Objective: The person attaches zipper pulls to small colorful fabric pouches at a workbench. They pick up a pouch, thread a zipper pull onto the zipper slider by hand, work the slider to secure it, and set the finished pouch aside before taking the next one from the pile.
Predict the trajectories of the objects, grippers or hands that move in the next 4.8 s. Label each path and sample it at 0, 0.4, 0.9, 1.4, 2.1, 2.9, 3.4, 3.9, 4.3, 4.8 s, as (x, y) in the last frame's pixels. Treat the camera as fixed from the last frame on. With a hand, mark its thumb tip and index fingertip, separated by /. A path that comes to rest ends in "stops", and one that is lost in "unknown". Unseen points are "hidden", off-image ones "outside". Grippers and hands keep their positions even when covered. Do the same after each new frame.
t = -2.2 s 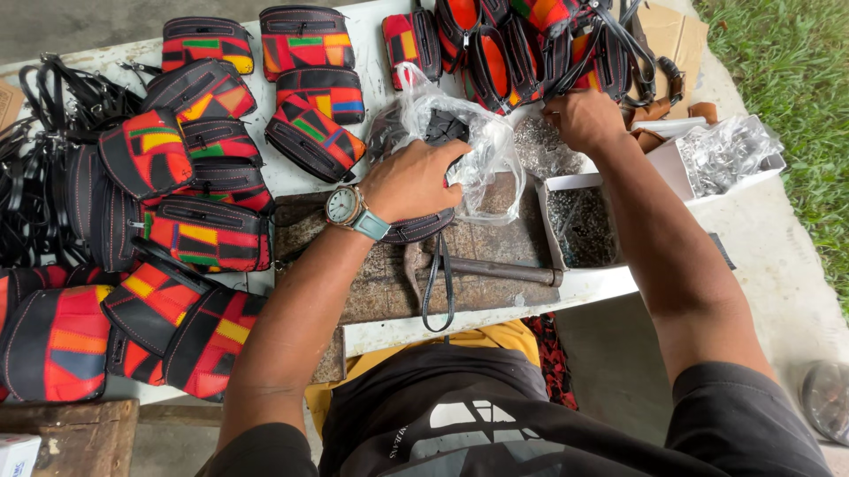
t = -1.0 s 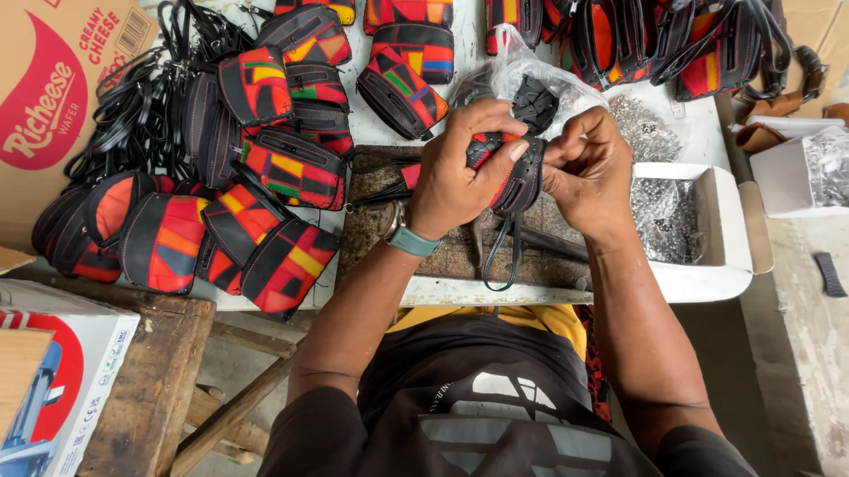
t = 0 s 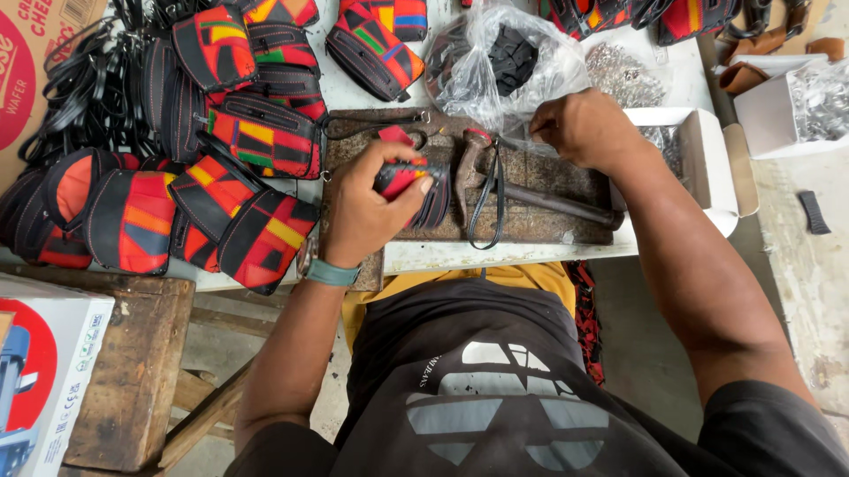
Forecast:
colorful patchwork zip pouch: (414, 192) (381, 223) (430, 228) (440, 216) (439, 201) (418, 202) (422, 205) (439, 216) (435, 217) (426, 215)
black wrist strap with clasp: (487, 199) (487, 199) (487, 199) (487, 199) (487, 199) (552, 179) (483, 203) (445, 265) (441, 268) (430, 267)
left hand: (424, 178)/(409, 156) (391, 202)/(369, 195) (430, 230)/(395, 209) (440, 211)/(411, 197) (419, 157)/(400, 184) (397, 221)/(408, 237) (417, 220)/(421, 220) (434, 225)/(444, 216) (434, 231)/(426, 236) (429, 232)/(407, 227)
right hand: (535, 132)/(533, 127) (528, 119)/(531, 119) (460, 215)/(441, 203) (472, 219)/(464, 205) (440, 137)/(448, 110) (531, 143)/(525, 125) (463, 233)/(458, 208) (467, 246)/(464, 212) (460, 249)/(454, 214) (456, 248)/(449, 218)

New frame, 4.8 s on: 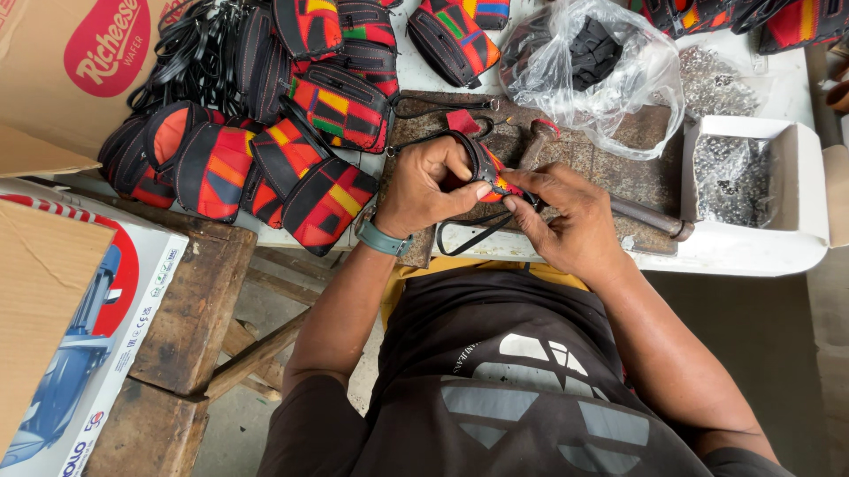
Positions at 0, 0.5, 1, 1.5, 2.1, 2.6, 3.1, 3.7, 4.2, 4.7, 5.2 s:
colorful patchwork zip pouch: (486, 170) (486, 166) (494, 157) (506, 156) (517, 148) (510, 147) (513, 163) (530, 121) (581, 110) (553, 118) (552, 123)
black wrist strap with clasp: (475, 235) (479, 232) (491, 227) (564, 227) (544, 262) (542, 265) (511, 265) (513, 231) (575, 244) (606, 243) (596, 252)
left hand: (485, 188)/(465, 180) (473, 175)/(456, 148) (476, 174)/(474, 175) (491, 167)/(490, 166) (510, 176)/(503, 189) (520, 182)/(521, 180) (503, 181)/(514, 164) (519, 124)/(530, 115) (569, 155)/(578, 139) (579, 185)/(573, 176) (583, 209)/(591, 191)
right hand: (510, 203)/(508, 173) (507, 203)/(512, 173) (560, 158)/(546, 144) (585, 164)/(580, 152) (537, 180)/(568, 166) (533, 190)/(552, 173) (749, 172)/(758, 169) (732, 184)/(752, 181) (687, 176)/(691, 181) (592, 186)/(664, 178) (604, 203)/(630, 163)

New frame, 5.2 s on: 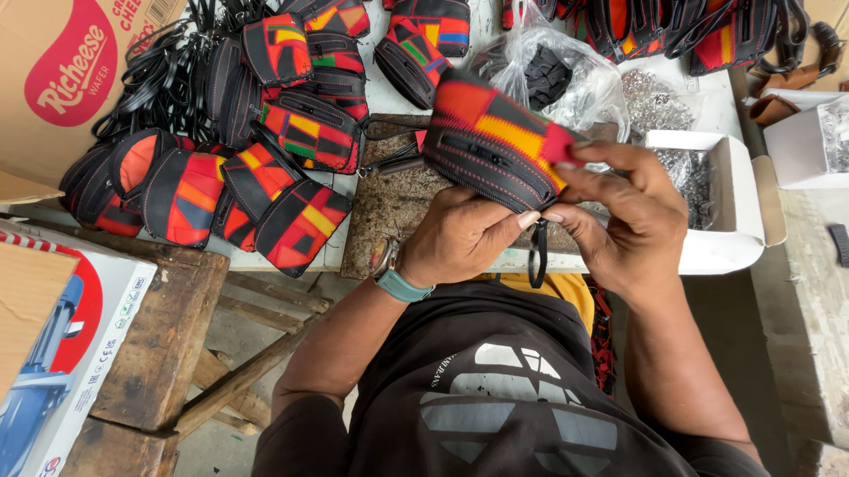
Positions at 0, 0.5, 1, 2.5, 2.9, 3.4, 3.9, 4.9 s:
colorful patchwork zip pouch: (497, 143) (506, 174) (486, 194) (466, 187) (477, 196) (481, 199) (481, 203) (464, 202)
black wrist strap with clasp: (537, 254) (533, 285) (594, 190) (464, 124) (474, 135) (475, 141) (471, 141) (464, 138)
left hand: (530, 219)/(535, 203) (486, 177)/(497, 182) (459, 158)/(476, 169) (459, 168)/(463, 161) (460, 186)/(458, 181) (464, 183)/(464, 188) (463, 183)/(463, 188) (455, 187)/(462, 178)
right hand: (547, 213)/(566, 176) (544, 207)/(544, 168) (509, 163)/(513, 147) (462, 185)/(481, 154) (471, 199)/(488, 177) (473, 204)/(490, 181) (472, 207)/(489, 184) (467, 207)/(475, 176)

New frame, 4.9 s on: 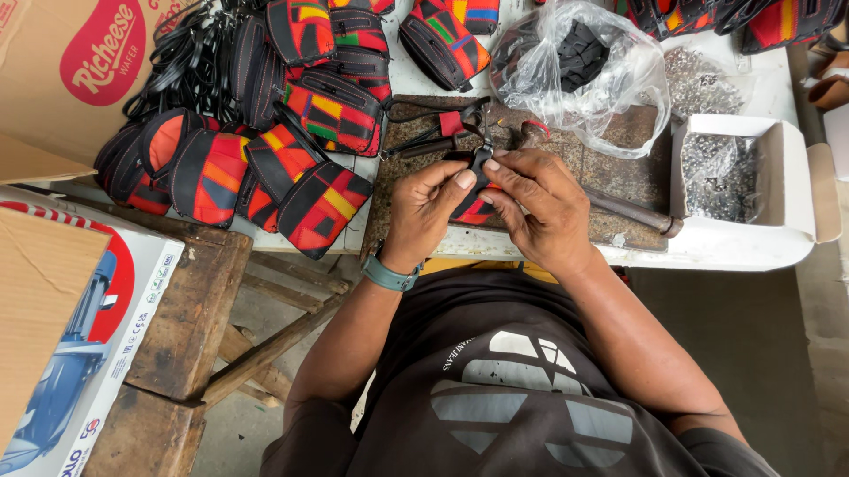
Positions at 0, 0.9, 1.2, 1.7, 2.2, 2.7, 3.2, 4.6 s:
colorful patchwork zip pouch: (478, 193) (498, 197) (505, 198) (503, 207) (495, 205) (491, 207) (496, 199) (566, 158)
black wrist strap with clasp: (480, 126) (477, 127) (488, 119) (486, 116) (480, 116) (466, 120) (482, 131) (535, 95)
left hand: (470, 178)/(478, 167) (481, 194)/(484, 188) (488, 196)/(485, 194) (488, 202)/(483, 205) (493, 190)/(473, 201) (477, 186)/(475, 185) (478, 170)/(468, 180) (545, 150)/(541, 152)
right hand: (481, 198)/(489, 167) (499, 189)/(512, 168) (505, 197)/(519, 178) (507, 195)/(519, 178) (497, 189)/(520, 163) (495, 182)/(514, 154) (731, 164)/(766, 166) (648, 192)/(654, 184)

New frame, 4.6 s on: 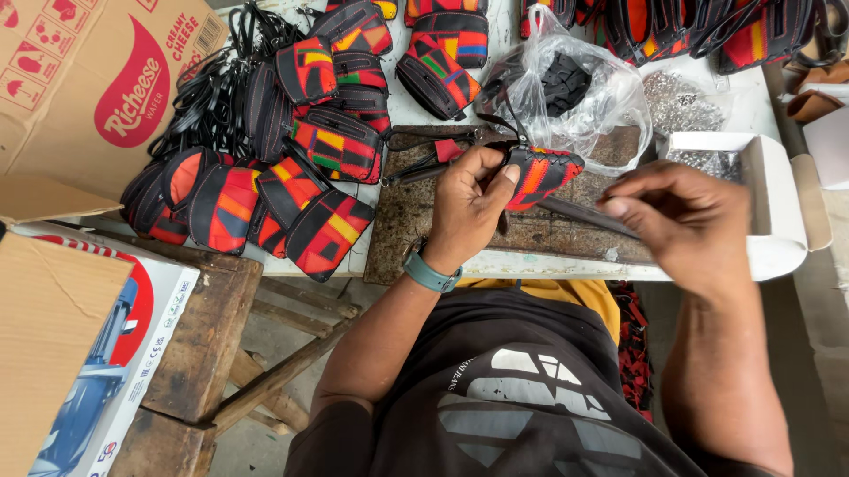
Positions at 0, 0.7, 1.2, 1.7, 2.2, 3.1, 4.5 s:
colorful patchwork zip pouch: (537, 176) (517, 160) (517, 170) (504, 184) (545, 232) (411, 334) (386, 317)
black wrist strap with clasp: (504, 122) (471, 124) (465, 129) (472, 128) (510, 170) (443, 295) (404, 285)
metal punch rod: (418, 174) (418, 174) (418, 174) (418, 174) (418, 174) (421, 178) (361, 292)
left hand: (518, 170)/(515, 172) (518, 188)/(519, 179) (516, 202)/(516, 188) (526, 224)/(519, 207) (518, 217)/(525, 208) (421, 187)/(414, 178) (384, 295)/(383, 285)
right hand: (612, 205)/(617, 197) (536, 187)/(579, 166) (538, 198)/(587, 187) (543, 212)/(564, 165) (578, 256)/(577, 188) (428, 363)/(441, 343) (404, 344)/(401, 312)

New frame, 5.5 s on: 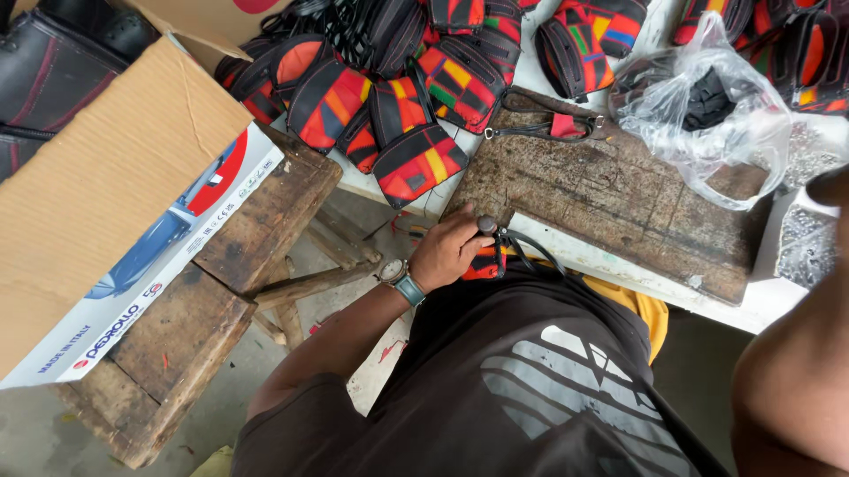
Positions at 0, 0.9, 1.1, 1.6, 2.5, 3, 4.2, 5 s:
colorful patchwork zip pouch: (483, 260) (492, 262) (493, 262) (482, 260) (477, 248) (465, 237) (486, 253) (485, 262)
black wrist strap with clasp: (533, 252) (539, 252) (527, 245) (491, 177) (439, 170) (427, 198) (404, 232) (401, 246)
metal hammer: hidden (652, 214) (654, 210) (654, 210) (654, 210) (654, 210) (647, 209) (774, 89)
metal punch rod: (486, 227) (481, 227) (478, 228) (503, 239) (451, 205) (409, 192) (479, 225) (479, 234)
left hand: (485, 240)/(488, 225) (491, 237)/(494, 228) (492, 238)/(491, 230) (521, 245)/(520, 233) (462, 208)/(464, 202) (419, 190)/(416, 185) (483, 241)/(485, 226) (485, 244)/(484, 232)
right hand: (774, 180)/(782, 161) (622, 245)/(638, 205) (536, 260)/(540, 237) (537, 215)/(531, 191) (481, 273)/(478, 252) (471, 266)/(465, 252) (632, 229)/(656, 207) (721, 154)/(733, 161)

